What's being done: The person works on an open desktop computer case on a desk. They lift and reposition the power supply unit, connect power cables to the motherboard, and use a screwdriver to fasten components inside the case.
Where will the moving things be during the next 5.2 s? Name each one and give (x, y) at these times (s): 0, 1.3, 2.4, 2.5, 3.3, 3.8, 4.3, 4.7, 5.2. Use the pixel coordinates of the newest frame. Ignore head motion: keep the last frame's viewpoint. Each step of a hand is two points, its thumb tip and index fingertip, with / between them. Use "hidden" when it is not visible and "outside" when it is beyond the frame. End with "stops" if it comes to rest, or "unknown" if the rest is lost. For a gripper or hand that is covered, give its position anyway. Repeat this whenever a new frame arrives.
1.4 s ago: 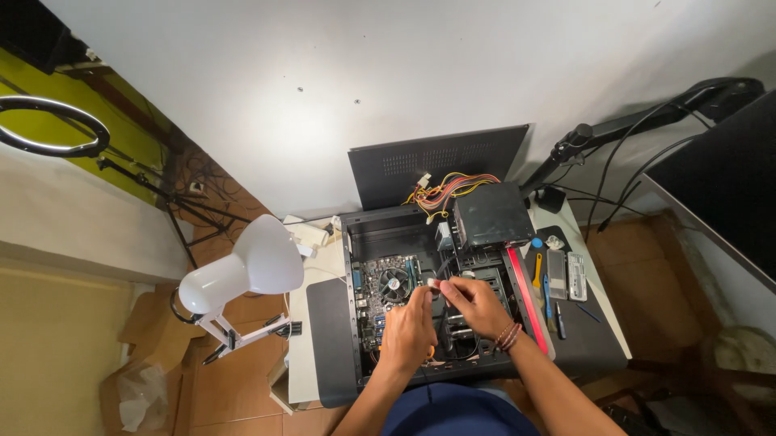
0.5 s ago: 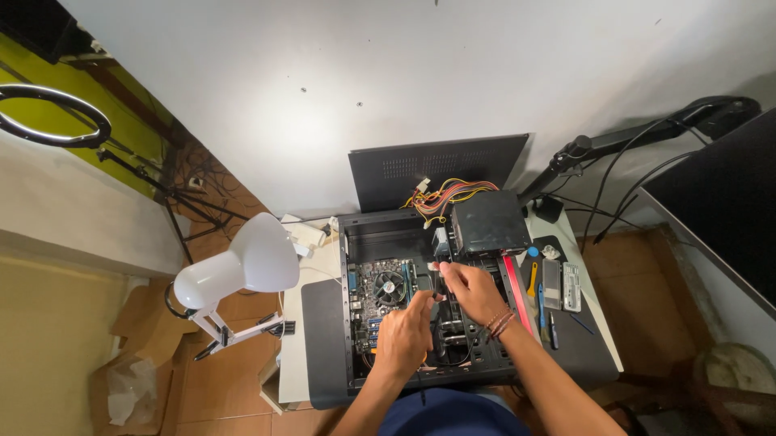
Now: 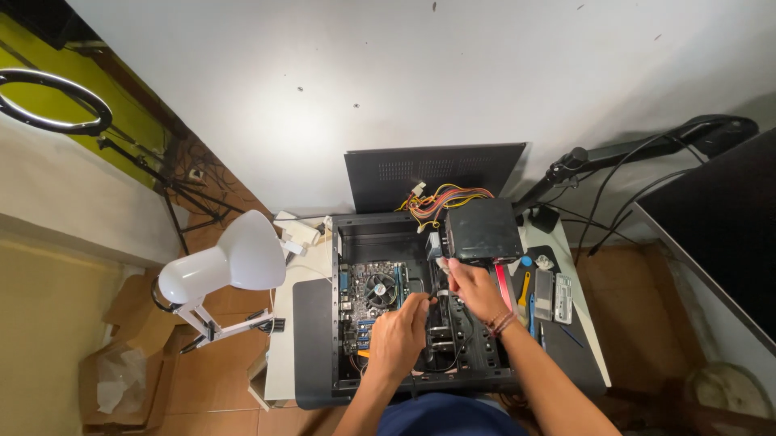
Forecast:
black cable with white connectors: (444, 269) (431, 279) (431, 284) (429, 286) (455, 288) (457, 292) (451, 283) (423, 290) (421, 294)
black cable with small black plug: (433, 303) (417, 314) (411, 316) (408, 318) (447, 313) (453, 315) (420, 283) (420, 310) (416, 314)
left hand: (426, 302)/(427, 299) (412, 312)/(410, 311) (412, 321)/(416, 315) (426, 312)/(430, 303) (447, 311)/(448, 312) (454, 315)/(454, 318) (425, 297)/(432, 309) (423, 311)/(418, 331) (415, 318)/(410, 329)
right hand: (449, 267)/(450, 289) (430, 289)/(439, 310) (445, 277)/(429, 278) (441, 286)/(424, 292) (458, 292)/(448, 288) (464, 284)/(454, 290) (465, 287)/(457, 284) (437, 291)/(443, 292) (433, 302)/(437, 306)

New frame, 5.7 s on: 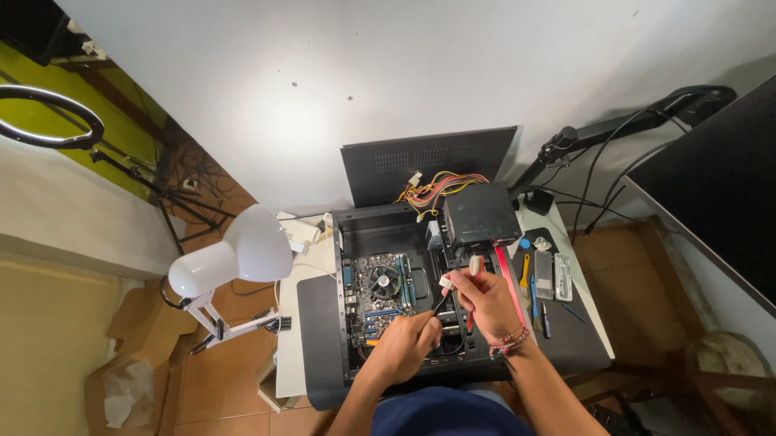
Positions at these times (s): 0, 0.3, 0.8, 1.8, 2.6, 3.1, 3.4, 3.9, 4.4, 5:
black cable with white connectors: (447, 286) (447, 292) (474, 280) (470, 254) (466, 240) (456, 253) (449, 251) (443, 262) (458, 256) (443, 258)
black cable with small black plug: (434, 314) (429, 309) (456, 292) (461, 279) (438, 272) (426, 263) (426, 259) (428, 273) (436, 264) (423, 271)
left hand: (436, 320)/(430, 338) (450, 301)/(447, 280) (462, 293)/(466, 277) (462, 281)/(467, 258) (430, 281)/(436, 267) (432, 267)/(434, 251) (430, 256)/(432, 253) (438, 264)/(439, 260) (441, 265)/(437, 261) (434, 264)/(430, 267)
right hand: (456, 275)/(442, 280) (455, 296)/(446, 297) (498, 275)/(482, 275) (484, 254)/(476, 252) (478, 244)/(478, 248) (444, 266)/(443, 259) (464, 255)/(457, 264) (448, 268)/(450, 271) (473, 247)/(475, 281) (452, 248)/(462, 281)

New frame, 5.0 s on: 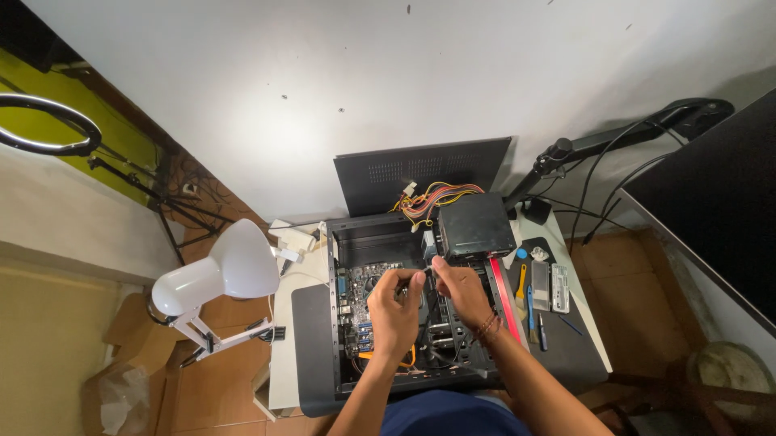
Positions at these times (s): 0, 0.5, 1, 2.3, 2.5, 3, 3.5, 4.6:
black cable with white connectors: (432, 268) (421, 271) (415, 274) (446, 280) (448, 289) (459, 282) (456, 270) (456, 272)
black cable with small black plug: (410, 281) (398, 286) (393, 290) (421, 295) (432, 298) (445, 292) (440, 276) (386, 254)
left hand: (421, 274)/(418, 277) (410, 276)/(407, 281) (407, 281)/(403, 284) (428, 290)/(425, 289) (442, 296)/(437, 293) (456, 291)/(450, 286) (444, 271)/(442, 273) (382, 255)/(389, 262)
right hand: (442, 257)/(451, 290) (436, 260)/(439, 294) (427, 265)/(427, 297) (457, 267)/(465, 303) (448, 276)/(471, 292) (456, 268)/(481, 286) (462, 255)/(470, 283) (457, 276)/(460, 270)

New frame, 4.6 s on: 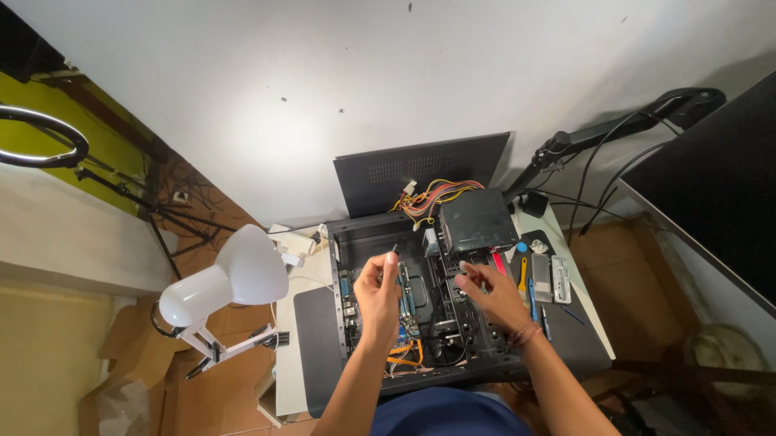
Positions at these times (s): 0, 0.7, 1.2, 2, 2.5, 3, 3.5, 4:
black cable with white connectors: (464, 270) (480, 333) (464, 243) (441, 246) (427, 260) (426, 260) (436, 267) (434, 265)
black cable with small black plug: (394, 257) (361, 299) (408, 283) (427, 259) (421, 279) (415, 280) stops
left hand: (390, 258)/(398, 264) (333, 255)/(340, 254) (376, 260)/(320, 245) (436, 255)/(431, 253) (436, 263)/(432, 258) (430, 268)/(425, 264) (427, 276)/(422, 269) (419, 277)/(416, 274)
right hand: (465, 274)/(467, 268) (480, 361)/(465, 339) (464, 239)/(464, 265) (469, 230)/(464, 257) (448, 245)/(464, 270) (437, 249)/(440, 269) (443, 260)/(447, 283) (441, 263)/(446, 281)

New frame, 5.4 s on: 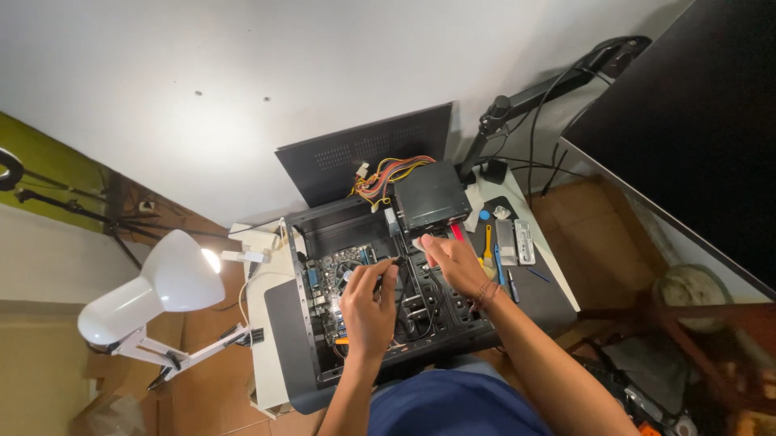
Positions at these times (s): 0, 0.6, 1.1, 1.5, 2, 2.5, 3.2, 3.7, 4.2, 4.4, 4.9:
black cable with white connectors: (418, 245) (450, 300) (457, 265) (457, 265) (457, 265) (457, 265) hidden hidden hidden hidden hidden
black cable with small black plug: (388, 269) (422, 236) (449, 261) (457, 267) (441, 269) (385, 265) (342, 260) (353, 251) (386, 276) (398, 265) (375, 250)
left hand: (394, 267)/(392, 260) (419, 238)/(428, 229) (437, 259)/(460, 266) (444, 265)/(466, 274) (428, 257)/(447, 271) (401, 279)/(392, 291) (334, 258)/(346, 241) (335, 246)/(349, 233) (371, 271)/(387, 287) (397, 283)/(396, 299) (367, 248)/(366, 262)
right hand: (425, 242)/(436, 268) (491, 283)/(484, 275) (522, 261)/(516, 255) (521, 242)/(526, 237) (471, 280)/(462, 273) (402, 265)/(408, 264) (356, 270)/(362, 265) (375, 267)/(375, 279) (392, 274)/(410, 262) (405, 263)/(414, 249) (389, 248)/(391, 258)

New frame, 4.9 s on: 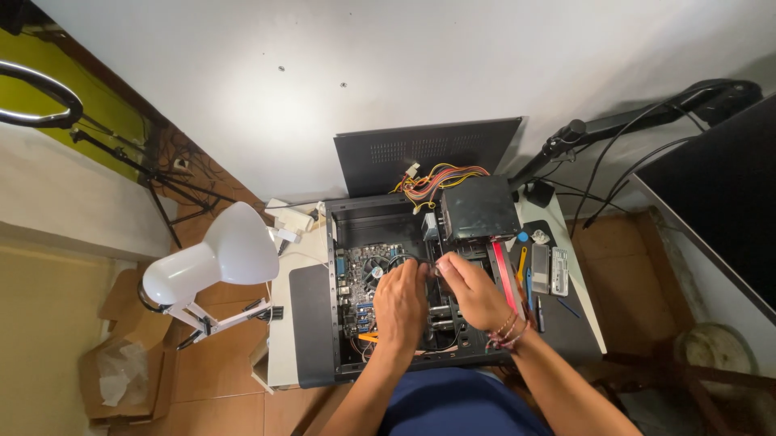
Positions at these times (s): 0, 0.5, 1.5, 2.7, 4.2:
black cable with white connectors: hidden (423, 274) (424, 274) (418, 309) (431, 308)
black cable with small black plug: (427, 266) (424, 294) (425, 294) (390, 309) (413, 312)
left hand: (422, 265)/(417, 278) (415, 267)/(434, 252) (419, 277)/(390, 268) (405, 288)/(398, 282) (424, 322)/(415, 311)
right hand: (441, 268)/(439, 278) (433, 299)/(434, 286) (428, 295)/(426, 290) (427, 319)/(416, 303) (431, 314)/(431, 294)

